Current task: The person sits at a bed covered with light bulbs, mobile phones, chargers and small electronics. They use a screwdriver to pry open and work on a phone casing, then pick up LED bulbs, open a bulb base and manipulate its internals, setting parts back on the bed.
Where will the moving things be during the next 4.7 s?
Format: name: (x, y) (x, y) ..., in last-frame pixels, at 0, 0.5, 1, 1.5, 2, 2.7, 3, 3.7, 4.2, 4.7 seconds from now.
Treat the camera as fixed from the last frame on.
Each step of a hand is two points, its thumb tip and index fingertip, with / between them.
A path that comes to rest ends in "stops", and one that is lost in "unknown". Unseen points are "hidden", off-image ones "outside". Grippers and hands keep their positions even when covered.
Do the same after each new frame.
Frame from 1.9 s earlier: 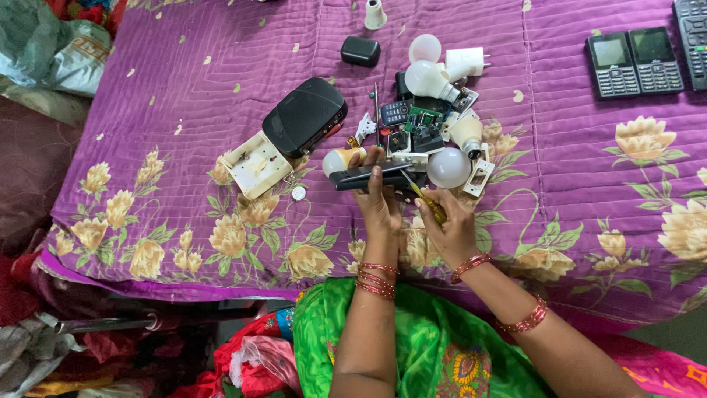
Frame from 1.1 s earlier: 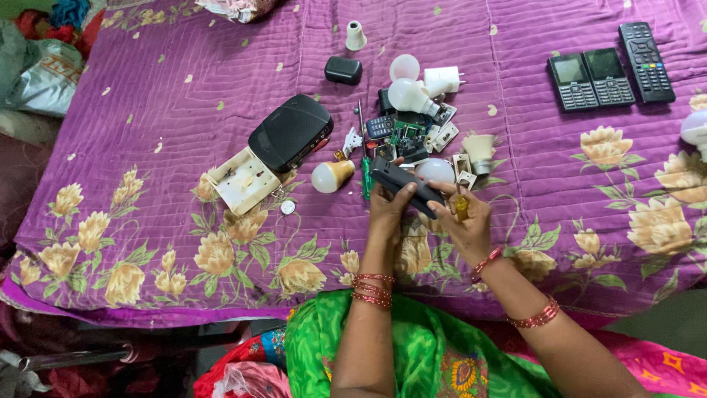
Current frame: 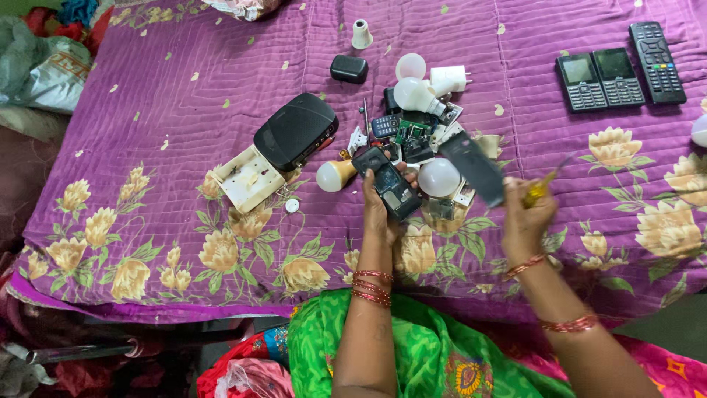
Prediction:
black keypad phone: (387, 182) (398, 185) (390, 186) (399, 188) (393, 186) (395, 186) (396, 186) (350, 184) (414, 190) (423, 196)
yellow-handled screwdriver: (540, 188) (546, 174) (447, 214) (446, 214) (443, 207) (421, 227) (420, 228) (479, 196) (507, 194) (510, 188)
small silver metal plate: (440, 208) (440, 208) (440, 208) (440, 208) (440, 208) (440, 208) (440, 208) (440, 208) (461, 191) (463, 194)
left hand: (367, 171)/(386, 156) (358, 174)/(406, 153) (360, 178)/(391, 155) (371, 174)/(409, 163) (360, 175)/(394, 156) (363, 173)/(402, 154) (365, 173)/(402, 156) (317, 182)/(344, 155) (385, 176)/(415, 160) (450, 198)/(435, 166)
right hand: (508, 182)/(514, 194) (525, 172)/(529, 176) (448, 224)/(453, 211) (445, 222)/(445, 209) (441, 217)/(445, 204) (433, 239)/(418, 199) (428, 240)/(414, 199) (459, 208)/(483, 212) (470, 196)/(477, 194) (472, 199)/(495, 208)

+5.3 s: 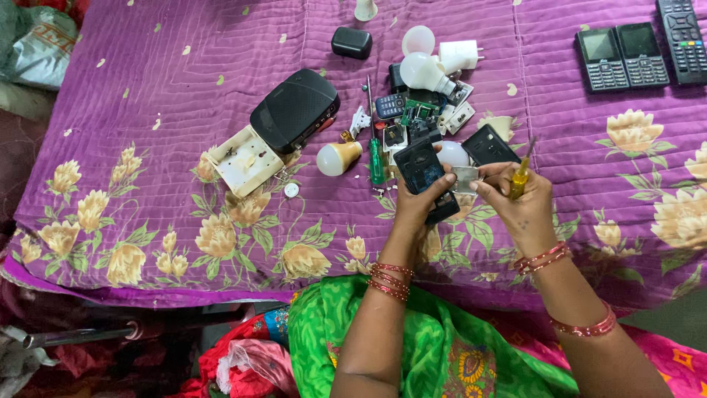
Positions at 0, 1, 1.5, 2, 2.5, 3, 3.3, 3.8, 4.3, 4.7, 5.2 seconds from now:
black keypad phone: (425, 180) (432, 163) (440, 174) (443, 177) (446, 175) (442, 177) (440, 177) (441, 178) (438, 175) stops
yellow-handled screwdriver: (521, 175) (436, 201) (490, 186) (468, 204) (464, 216) (484, 224) (495, 210) (496, 209) (500, 209) (480, 227) (455, 234)
small silver metal plate: (464, 179) (435, 171) (440, 171) (443, 175) (445, 171) (441, 173) (439, 172) (441, 174) (436, 172) stops
left hand: (452, 178)/(436, 148) (406, 154)/(463, 159) (441, 163)/(440, 152) (434, 170)/(434, 148) (440, 172)/(440, 148) (440, 185)/(442, 143) (455, 176)/(442, 147) (443, 171)/(441, 144) (435, 180)/(432, 141) (433, 164)/(435, 142) (410, 157)/(435, 143)
right hand: (476, 185)/(488, 186) (431, 193)/(435, 184) (467, 178)/(470, 175) (450, 193)/(472, 200) (453, 194)/(468, 205) (471, 191)/(478, 210) (476, 186)/(475, 196) (478, 185)/(480, 199) (481, 185)/(491, 204) (464, 192)/(471, 206) (444, 206)/(456, 215)

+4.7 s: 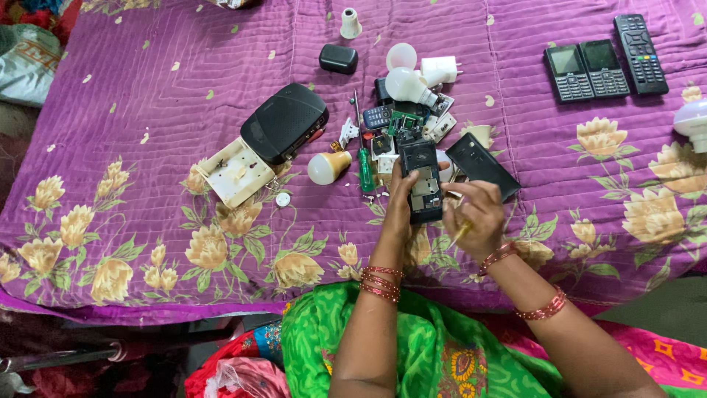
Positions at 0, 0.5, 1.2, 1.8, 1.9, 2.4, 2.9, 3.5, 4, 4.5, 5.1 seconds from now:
yellow-handled screwdriver: (462, 231) (438, 238) (445, 234) (442, 229) (441, 231) (442, 241) (502, 200) (517, 174) (472, 202) (484, 195) (530, 186)
small silver metal plate: (421, 179) (416, 180) (423, 183) (420, 182) (418, 181) (422, 196) (417, 198) (421, 195) (419, 196) (419, 195) (425, 198)
left hand: (416, 172)/(417, 152) (394, 166)/(417, 153) (404, 165)/(427, 156) (397, 165)/(422, 155) (395, 166)/(419, 155) (396, 166)/(422, 155) (385, 167)/(414, 153) (417, 187)/(405, 149) (417, 179)/(405, 151) (402, 171)/(406, 150) (395, 167)/(417, 152)
right hand: (446, 198)/(453, 211) (427, 212)/(439, 220) (433, 201)/(444, 213) (432, 203)/(446, 216) (432, 203)/(444, 216) (429, 211)/(444, 223) (478, 182)/(484, 190) (502, 171)/(503, 168) (467, 188)/(482, 192) (472, 193)/(493, 190) (486, 174)/(497, 186)

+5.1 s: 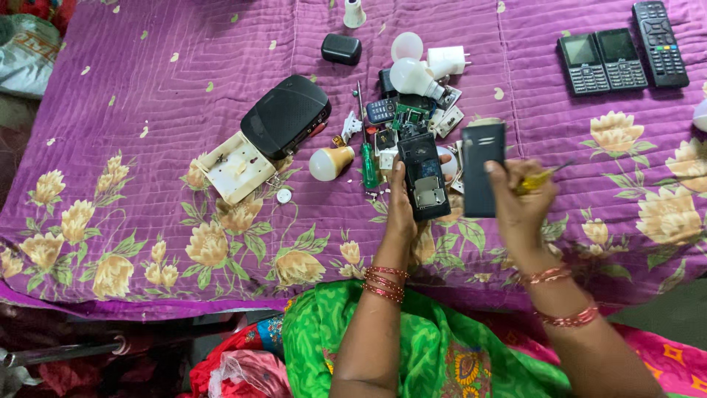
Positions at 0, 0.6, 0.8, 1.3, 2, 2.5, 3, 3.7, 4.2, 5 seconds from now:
black phone back cover: (484, 169) (441, 175) (441, 176) (441, 173) (425, 177) (424, 179) (408, 179) (408, 178) (414, 190) (422, 185)
yellow-handled screwdriver: (539, 179) (468, 210) (472, 218) (474, 217) (463, 230) (467, 235) (473, 247) (473, 241) (476, 224) (506, 194)
left hand: (398, 160)/(421, 144) (415, 169)/(425, 154) (409, 166)/(432, 156) (407, 165)/(415, 139) (405, 164)/(416, 138) (403, 168)/(411, 141) (400, 167)/(381, 141) (410, 171)/(376, 142) (407, 185)/(399, 170) (427, 194)/(414, 149)
right hand: (493, 166)/(504, 179) (440, 185)/(463, 203) (434, 198)/(467, 210) (439, 198)/(456, 198) (429, 205)/(457, 220) (427, 209)/(458, 222) (431, 211)/(460, 227) (431, 211)/(455, 219) (447, 199)/(467, 219) (461, 180)/(481, 198)

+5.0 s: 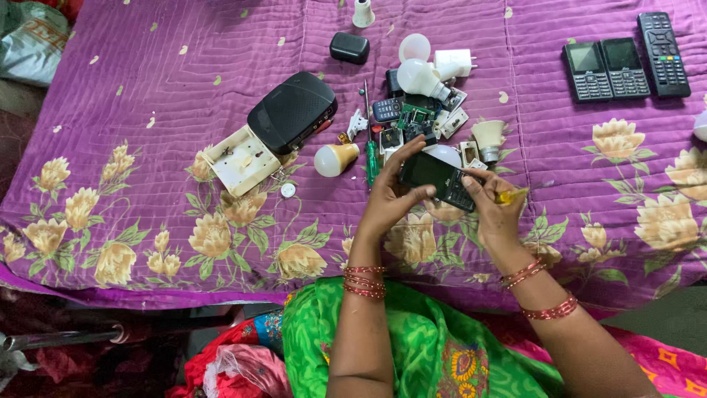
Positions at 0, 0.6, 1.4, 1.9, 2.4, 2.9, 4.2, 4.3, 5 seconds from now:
black keypad phone: (440, 181) (443, 171) (449, 168) (448, 171) (452, 170) (448, 167) (437, 166) (437, 165) (432, 173)
black phone back cover: (437, 178) (443, 174) (449, 172) (448, 175) (452, 172) (448, 169) hidden hidden hidden
yellow-handled screwdriver: (511, 196) (516, 186) (525, 192) (525, 191) (525, 186) (524, 188) (523, 194) (523, 193) (516, 187)
left hand: (435, 191)/(424, 147) (426, 176)/(417, 161) (431, 171)/(422, 157) (430, 172)/(420, 160) (429, 172)/(424, 150) (427, 167)/(424, 160) (414, 157)/(400, 134) stops
right hand: (468, 180)/(487, 199) (472, 181)/(463, 170) (476, 176)/(496, 195) (477, 177)/(500, 199) (485, 172)/(500, 187) (479, 175)/(498, 191) (480, 181)/(497, 198) (480, 179)/(489, 193) (474, 179)/(492, 196)

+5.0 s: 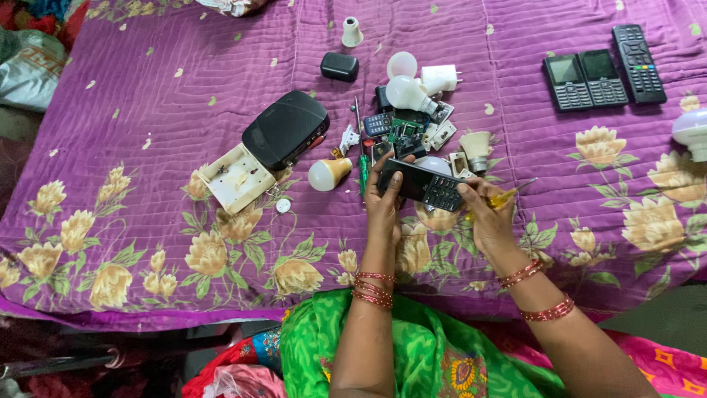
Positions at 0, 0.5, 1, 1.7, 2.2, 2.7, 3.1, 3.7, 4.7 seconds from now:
black keypad phone: (421, 186) (423, 184) (528, 130) (523, 89) (523, 86) (528, 96) stops
yellow-handled screwdriver: (503, 197) (524, 183) (546, 168) (519, 125) (514, 122) (504, 158) (489, 168) (489, 169) (516, 204)
small blue keypad phone: (377, 124) (377, 124) (377, 124) (377, 124) (377, 124) (377, 124) (377, 124) (381, 143) (421, 189)
left hand: (400, 172)/(390, 152) (411, 176)/(377, 145) (410, 170)/(388, 146) (408, 175)/(399, 157) (410, 177)/(404, 162) (394, 180)/(385, 166) (376, 156)/(369, 146) (379, 160)/(363, 141) (437, 209)/(416, 164)
right hand: (462, 190)/(480, 206) (437, 205)/(446, 195) (514, 156)/(538, 147) (516, 123)/(525, 128) (514, 114)/(524, 123) (502, 160)/(516, 169) (488, 169)/(496, 174) (488, 171)/(498, 173) (487, 184)/(495, 190)

